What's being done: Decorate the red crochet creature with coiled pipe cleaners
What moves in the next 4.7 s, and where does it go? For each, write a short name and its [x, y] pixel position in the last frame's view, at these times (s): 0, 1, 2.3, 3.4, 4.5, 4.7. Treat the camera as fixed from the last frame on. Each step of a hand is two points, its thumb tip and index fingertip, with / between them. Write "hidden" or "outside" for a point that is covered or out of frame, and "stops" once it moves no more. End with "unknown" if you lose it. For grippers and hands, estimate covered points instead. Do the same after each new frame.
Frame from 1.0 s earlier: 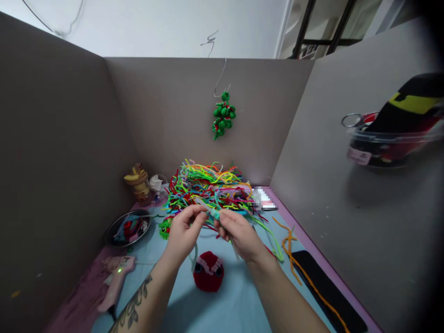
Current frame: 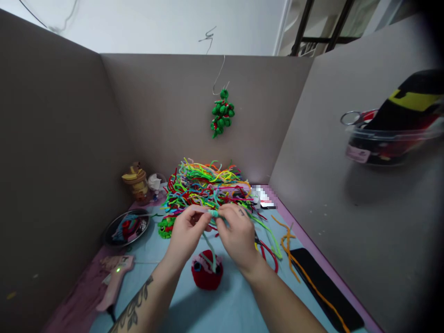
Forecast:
left hand: [211, 213]/[210, 213] [210, 217]/[214, 216] [209, 222]/[212, 224] [208, 215]/[208, 218] [205, 217]/[209, 214] [205, 215]/[209, 210]
right hand: [222, 216]/[216, 217] [220, 212]/[221, 225] [213, 225]/[206, 221] [218, 215]/[213, 214] [217, 220]/[210, 214] [219, 216]/[215, 222]

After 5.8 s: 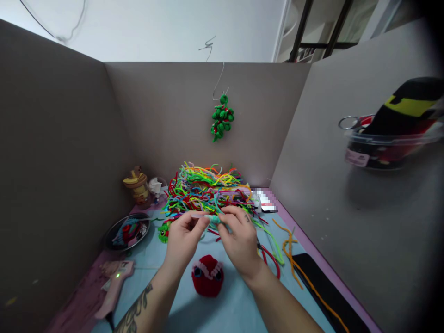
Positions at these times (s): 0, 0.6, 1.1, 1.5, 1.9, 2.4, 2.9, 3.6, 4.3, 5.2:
right hand: [223, 220]/[216, 218] [216, 223]/[209, 226] [222, 217]/[218, 214] [224, 221]/[219, 222] [226, 223]/[223, 224] [216, 223]/[208, 215] [225, 212]/[220, 220] [222, 216]/[219, 215] [225, 221]/[220, 223] [220, 219]/[215, 222]

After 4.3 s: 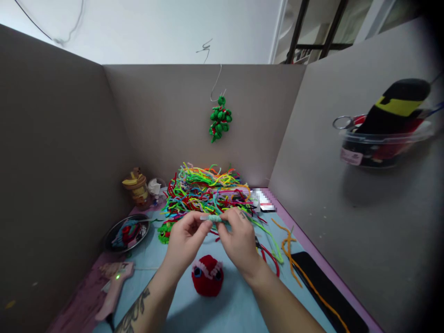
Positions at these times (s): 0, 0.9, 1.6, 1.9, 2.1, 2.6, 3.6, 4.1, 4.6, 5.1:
mint green pipe cleaner: [215, 218] [214, 217] [215, 220] [213, 225] [213, 225] [202, 215] [202, 217] [212, 225] [217, 212] [215, 219]
thin pale coiling rod: [207, 217] [208, 215] [208, 218] [207, 217] [206, 217] [204, 215] [205, 217] [210, 214] [215, 211] [213, 219]
left hand: [211, 221]/[210, 222] [207, 220]/[212, 215] [212, 224]/[211, 226] [212, 225]/[208, 229] [209, 224]/[208, 225] [185, 209]/[184, 206] [189, 210]/[191, 206] [211, 223]/[213, 221] [209, 220]/[213, 215] [210, 221]/[210, 221]
right hand: [224, 221]/[219, 223] [219, 219]/[214, 222] [225, 222]/[221, 224] [221, 227]/[221, 232] [210, 230]/[213, 222] [224, 221]/[219, 223] [223, 220]/[218, 225] [213, 227]/[207, 219] [222, 214]/[221, 217] [225, 221]/[220, 223]

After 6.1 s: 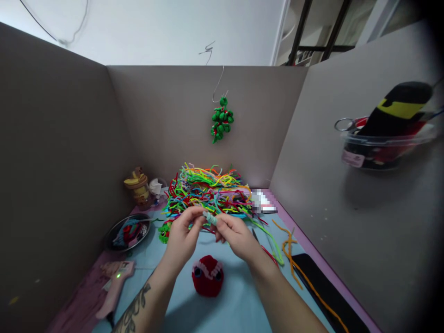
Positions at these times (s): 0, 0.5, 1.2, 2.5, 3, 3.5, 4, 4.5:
mint green pipe cleaner: [211, 218] [210, 220] [212, 216] [210, 219] [208, 219] [210, 218] [205, 214] [198, 202]
thin pale coiling rod: [211, 218] [210, 220] [210, 216] [210, 219] [210, 220] [211, 219] [209, 215] [210, 209]
left hand: [203, 218]/[207, 213] [204, 219]/[208, 220] [204, 216]/[210, 215] [207, 219]/[209, 214] [207, 220]/[200, 222] [208, 220]/[204, 223] [193, 209]/[191, 209] [188, 205]/[181, 194]
right hand: [214, 219]/[213, 233] [214, 218]/[215, 232] [218, 218]/[214, 219] [213, 222]/[207, 224] [213, 222]/[209, 227] [217, 221]/[212, 223] [215, 223]/[216, 208] [224, 215]/[219, 217]

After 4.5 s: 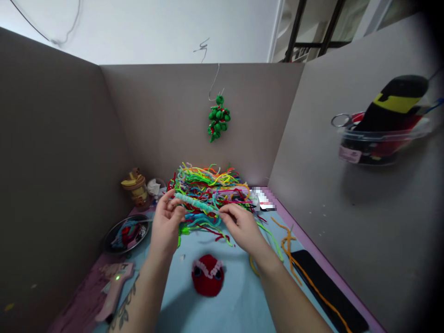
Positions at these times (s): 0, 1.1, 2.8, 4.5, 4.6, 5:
mint green pipe cleaner: [196, 203] [170, 200] [153, 198] hidden [185, 230] [220, 253]
thin pale coiling rod: [208, 209] [205, 215] hidden [276, 258] stops
left hand: [185, 205]/[179, 195] [190, 204]/[188, 202] [171, 199]/[170, 206] unknown
right hand: [222, 214]/[217, 217] [212, 220]/[209, 218] [227, 243]/[227, 237] [214, 271]/[201, 252] [216, 280]/[205, 256] [232, 245]/[229, 219]

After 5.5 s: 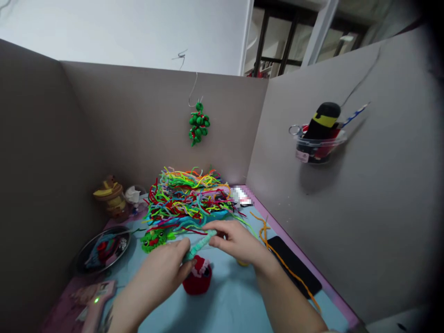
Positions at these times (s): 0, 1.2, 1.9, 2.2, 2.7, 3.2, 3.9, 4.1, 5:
mint green pipe cleaner: [199, 246] [200, 225] [197, 229] [197, 229] [197, 229] [197, 229] [198, 225] stops
left hand: [188, 261]/[189, 261] [191, 234]/[192, 228] [188, 226]/[189, 225] [189, 227]/[188, 228] [195, 229]/[195, 227] [194, 230]/[195, 229] [194, 228]/[193, 226] stops
right hand: [207, 240]/[201, 228] [212, 221]/[214, 219] [200, 236]/[195, 231] [203, 234]/[199, 232] [199, 235]/[196, 234] [201, 233]/[198, 231] [204, 226]/[201, 225] [205, 226]/[202, 224] [201, 229]/[199, 218]

